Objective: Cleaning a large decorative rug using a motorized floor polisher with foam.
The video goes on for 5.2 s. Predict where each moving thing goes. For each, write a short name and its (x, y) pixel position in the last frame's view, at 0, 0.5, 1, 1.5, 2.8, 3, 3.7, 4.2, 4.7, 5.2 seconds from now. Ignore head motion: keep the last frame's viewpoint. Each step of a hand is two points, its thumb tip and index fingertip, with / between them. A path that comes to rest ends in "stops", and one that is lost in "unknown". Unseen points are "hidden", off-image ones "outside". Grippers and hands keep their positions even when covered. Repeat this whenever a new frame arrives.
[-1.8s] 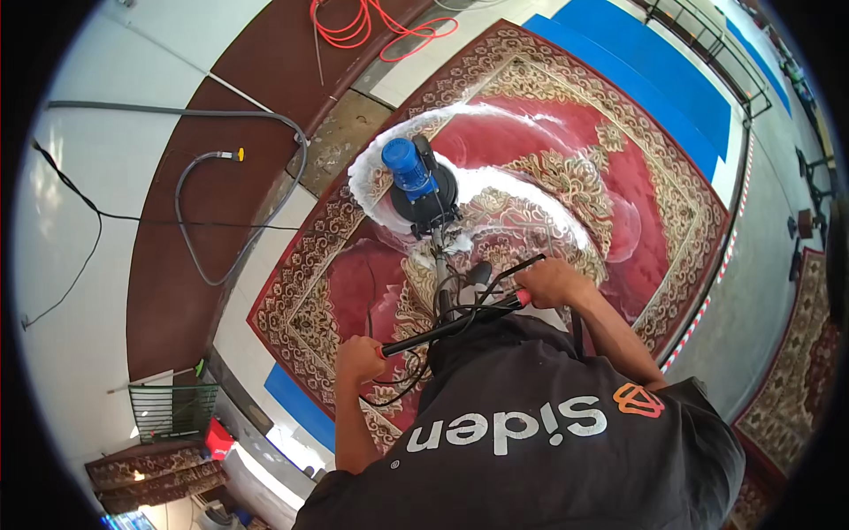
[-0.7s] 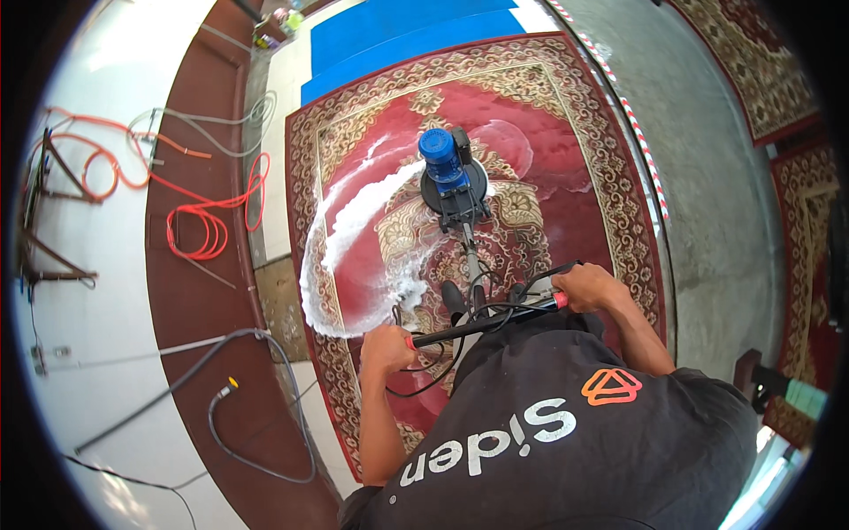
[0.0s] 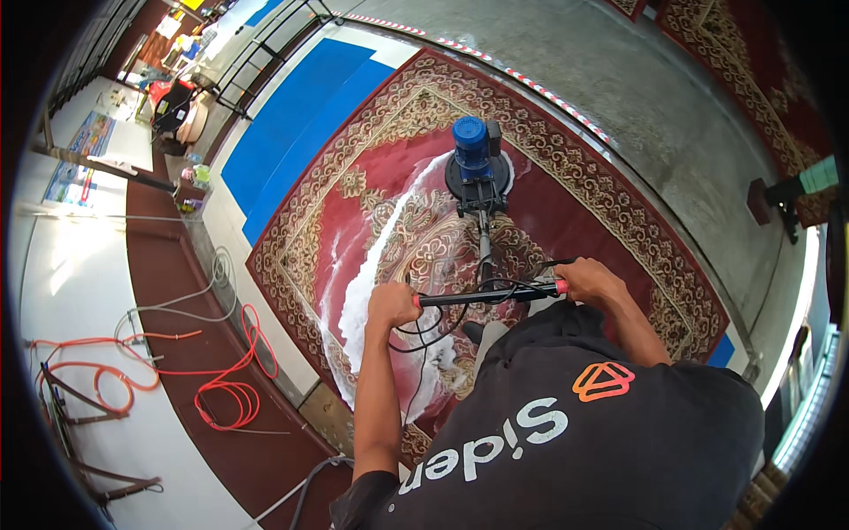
floor polisher with blue motor: (476, 174) (520, 157) (532, 136) (483, 124) (308, 219) (294, 240) (299, 282) (320, 263) (348, 205) (367, 139)
left hand: (414, 307)/(408, 306) (440, 268)/(433, 266) (479, 262)/(471, 259) (467, 249)/(461, 248) (383, 287)/(380, 290) (381, 296)/(379, 299) (414, 294)/(416, 301) (479, 264)/(482, 273) (498, 268)/(498, 279) (455, 246)/(451, 253)
right hand: (573, 295)/(566, 284) (590, 296)/(585, 285) (613, 275)/(609, 267) (602, 220)/(595, 216) (446, 171)/(437, 167) (421, 168)/(413, 168) (362, 173)/(358, 181) (390, 142)/(387, 150) (485, 117)/(477, 124) (525, 116)/(515, 115)

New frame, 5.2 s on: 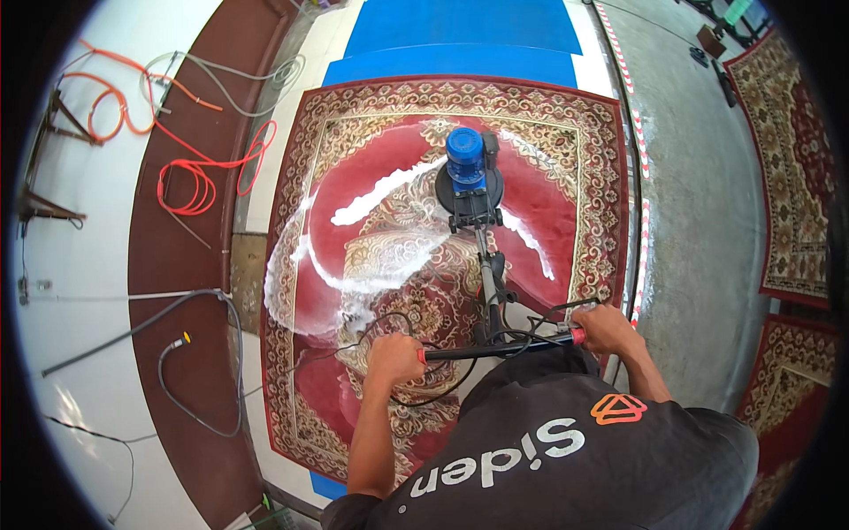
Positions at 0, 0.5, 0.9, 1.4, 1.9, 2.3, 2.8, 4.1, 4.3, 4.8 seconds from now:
floor polisher with blue motor: (470, 187) (522, 135) (519, 100) (470, 90) (395, 127) (346, 181) (366, 238) (542, 374) (544, 397) (539, 412)
left hand: (418, 360)/(411, 357) (437, 287)/(432, 285) (451, 248)/(447, 246) (423, 223)/(420, 224) (356, 278)/(356, 278) (326, 347)/(323, 346) (353, 417)/(348, 412) (393, 397)/(391, 388) (396, 414)/(394, 406) (394, 459)/(391, 452)
right hand: (585, 338)/(583, 326) (587, 316)/(583, 305) (588, 271)/(589, 259) (566, 218)/(564, 210) (500, 240)/(497, 229) (460, 288)/(454, 277) (487, 356)/(483, 349) (477, 478)/(485, 471) (468, 494)/(477, 487) (463, 512)/(468, 507)

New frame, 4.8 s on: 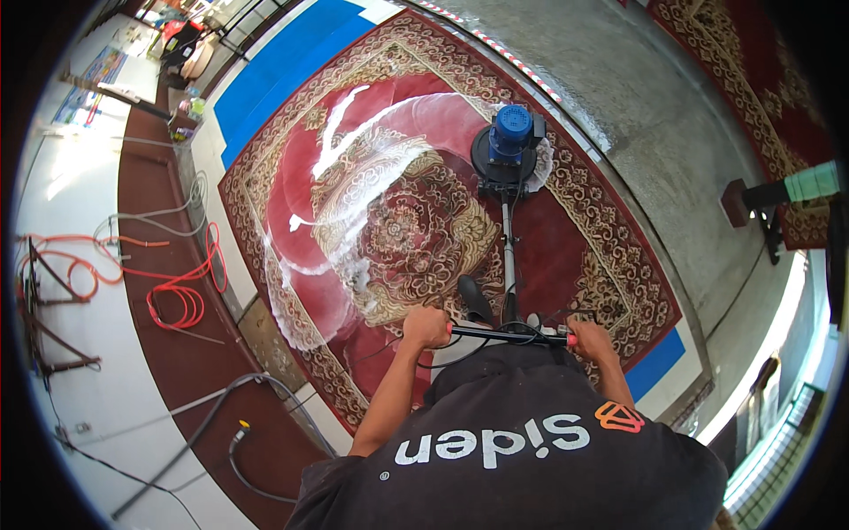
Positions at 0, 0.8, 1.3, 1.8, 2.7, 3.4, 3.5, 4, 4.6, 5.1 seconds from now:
floor polisher with blue motor: (505, 158) (413, 192) (337, 247) (305, 300) (380, 269) (498, 204) (512, 201) (549, 214) (498, 260) (411, 305)
left hand: (444, 329)/(438, 328) (431, 337)/(427, 334) (386, 377)/(383, 376) (378, 421)/(378, 420) (437, 436)/(429, 432) (456, 366)/(450, 363) (455, 360)/(449, 357) (484, 373)/(481, 369) (488, 400)/(483, 397) (460, 425)/(458, 421)
right hand: (577, 343)/(575, 331) (557, 271)/(551, 266) (477, 288)/(476, 284) (439, 308)/(437, 305) (537, 330)/(534, 323) (601, 316)/(597, 312) (603, 323)/(599, 319) (606, 374)/(603, 365) (602, 371)/(601, 366) (564, 356)/(561, 352)

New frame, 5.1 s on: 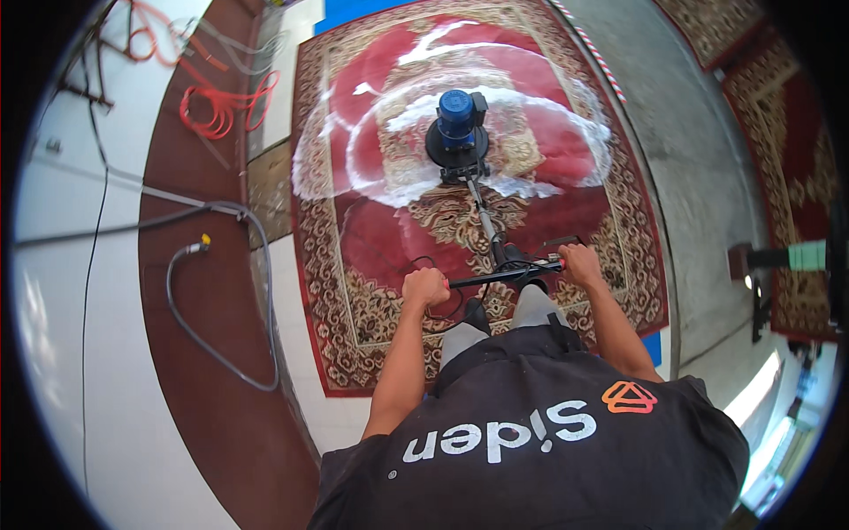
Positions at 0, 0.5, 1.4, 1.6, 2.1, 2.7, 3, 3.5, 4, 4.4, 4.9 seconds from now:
floor polisher with blue motor: (458, 142) (379, 166) (393, 235) (415, 229) (537, 203) (614, 189) (626, 193) (610, 220) (529, 260) (438, 296) (365, 335)
left hand: (441, 288)/(439, 286) (408, 289)/(408, 286) (416, 406)/(410, 404) (427, 406)/(421, 402) (475, 374)/(467, 367) (522, 290)/(517, 287) (532, 278)/(525, 274) (519, 336)/(510, 331) (461, 396)/(455, 392) (424, 431)/(422, 427) (403, 444)/(402, 439)
right hand: (564, 263)/(563, 257) (519, 205)/(518, 201) (538, 299)/(532, 294) (561, 312)/(556, 308) (624, 330)/(619, 323) (643, 322)/(641, 314) (643, 326)/(640, 317) (618, 376)/(617, 367) (587, 394)/(586, 389) (561, 382)/(556, 376) (511, 345)/(503, 341)

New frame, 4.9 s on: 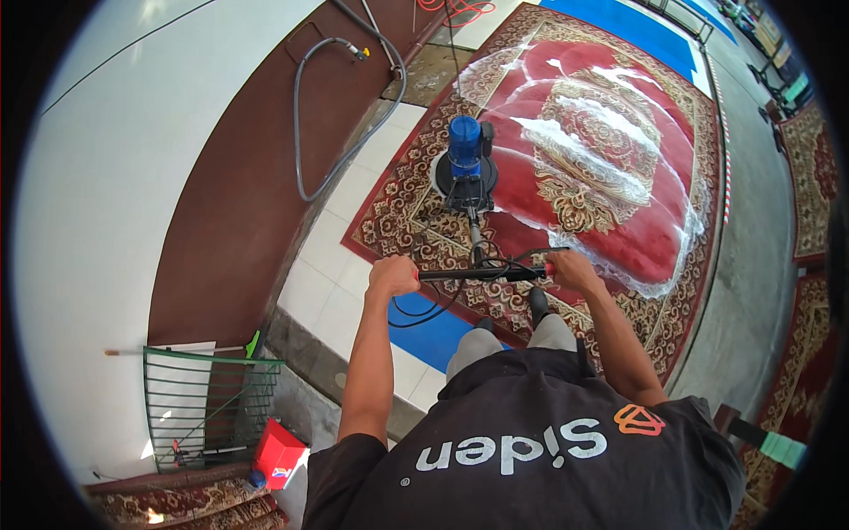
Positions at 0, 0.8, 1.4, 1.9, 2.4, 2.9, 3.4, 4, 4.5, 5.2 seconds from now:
floor polisher with blue motor: (466, 171) (462, 218) (590, 262) (662, 298) (682, 330) (659, 355) (603, 345) (506, 306) (447, 299) (478, 348)
left hand: (408, 284)/(409, 282) (390, 371)/(385, 368) (452, 375)/(450, 368) (525, 342)/(522, 338) (562, 323)/(558, 317) (525, 351)/(522, 346) (449, 371)/(448, 366) (354, 387)/(352, 384) (322, 395)/(321, 390) (327, 439)/(324, 433)
right hand: (556, 273)/(553, 266) (558, 339)/(552, 332) (602, 409)/(602, 401) (600, 434)/(603, 426) (595, 436)/(596, 431) (546, 461)/(550, 455) (503, 470)/(506, 465) (467, 460)/(470, 452) (452, 442)/(454, 435) (462, 487)/(466, 482)

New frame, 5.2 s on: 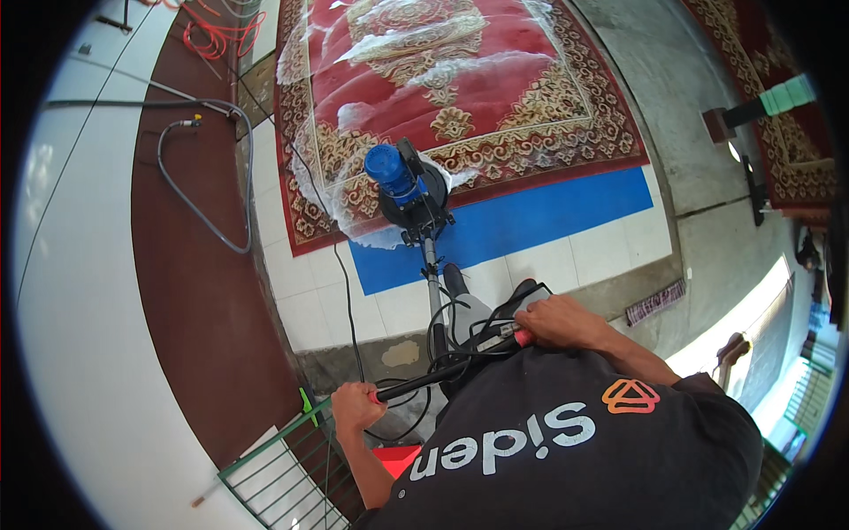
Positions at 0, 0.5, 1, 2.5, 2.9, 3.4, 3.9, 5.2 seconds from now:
floor polisher with blue motor: (411, 192) (533, 168) (616, 172) (614, 57) (592, 28) outside outside outside
left hand: (380, 403)/(374, 399) (402, 330)/(395, 328) (463, 256)/(459, 252) (527, 103)/(521, 102) (507, 70)/(503, 72) (514, 43)/(509, 45) (508, 16)/(502, 20) outside
right hand: (532, 329)/(531, 321) (574, 351)/(573, 343) (591, 334)/(591, 324) (636, 196)/(635, 188) (623, 145)/(622, 139) (626, 91)/(624, 86) (609, 38)/(608, 34) outside

